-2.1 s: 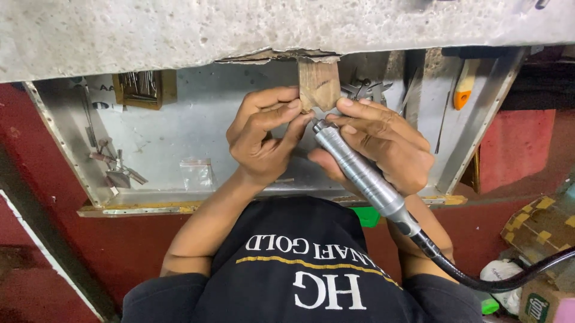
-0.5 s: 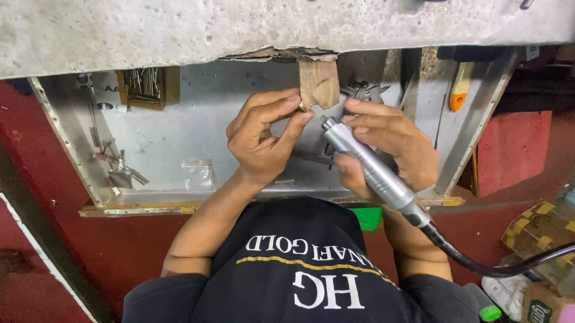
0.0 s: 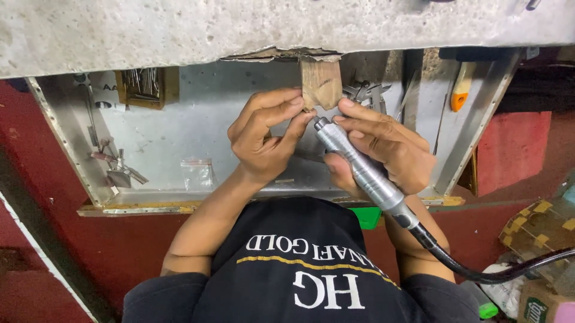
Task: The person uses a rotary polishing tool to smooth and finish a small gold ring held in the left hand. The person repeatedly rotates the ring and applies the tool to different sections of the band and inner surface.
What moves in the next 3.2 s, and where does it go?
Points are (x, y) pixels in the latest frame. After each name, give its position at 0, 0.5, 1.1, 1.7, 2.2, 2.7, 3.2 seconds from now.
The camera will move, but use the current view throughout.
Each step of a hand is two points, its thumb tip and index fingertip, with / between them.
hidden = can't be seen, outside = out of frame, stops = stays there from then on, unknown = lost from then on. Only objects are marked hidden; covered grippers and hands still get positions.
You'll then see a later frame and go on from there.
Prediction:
silver rotary polishing handpiece: (361, 167) (360, 169) (360, 165) (396, 177) (388, 202) (405, 197) (411, 181)
small gold ring: (307, 109) (308, 109) (309, 108) (303, 139) (332, 174) (341, 175) (339, 187)
left hand: (312, 112)/(298, 105) (312, 113)/(298, 105) (311, 111)/(299, 104) (307, 144)/(305, 126) (313, 162)/(322, 157) (327, 174)/(329, 159) (340, 195)/(337, 192)
right hand: (327, 161)/(349, 136) (321, 160)/(349, 138) (314, 152)/(343, 134) (352, 175)/(371, 150) (340, 180)/(364, 191) (351, 179)/(391, 184) (366, 165)/(408, 158)

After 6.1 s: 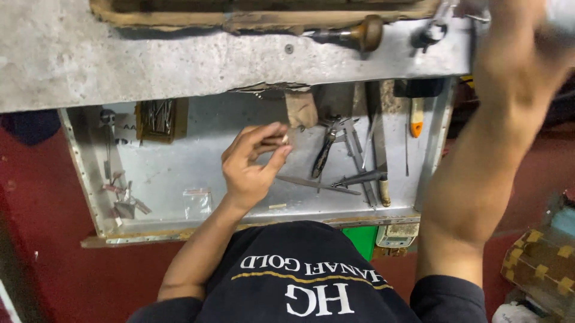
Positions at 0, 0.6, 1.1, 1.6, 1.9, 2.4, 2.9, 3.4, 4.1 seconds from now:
silver rotary polishing handpiece: (561, 18) (349, 169) (344, 165) (346, 166) (347, 166) (346, 166) (347, 165) (352, 177) (354, 173)
small gold ring: (284, 139) (292, 128) (293, 129) (296, 141) (289, 129) (289, 132) (288, 137) (287, 135) (286, 131)
left hand: (289, 147)/(276, 125) (298, 132)/(285, 124) (300, 130)/(284, 124) (298, 144)/(289, 135) (281, 132)/(283, 127) (293, 140)/(285, 127) (289, 140)/(283, 134) (328, 203)/(322, 212) (279, 126)/(284, 121)
right hand: outside/(476, 12) (323, 163)/(336, 146) (318, 161)/(330, 143) (322, 160)/(335, 145) (324, 159)/(337, 145) (322, 160)/(338, 147) (324, 161)/(338, 146) (336, 188)/(341, 162) (333, 170)/(342, 153)

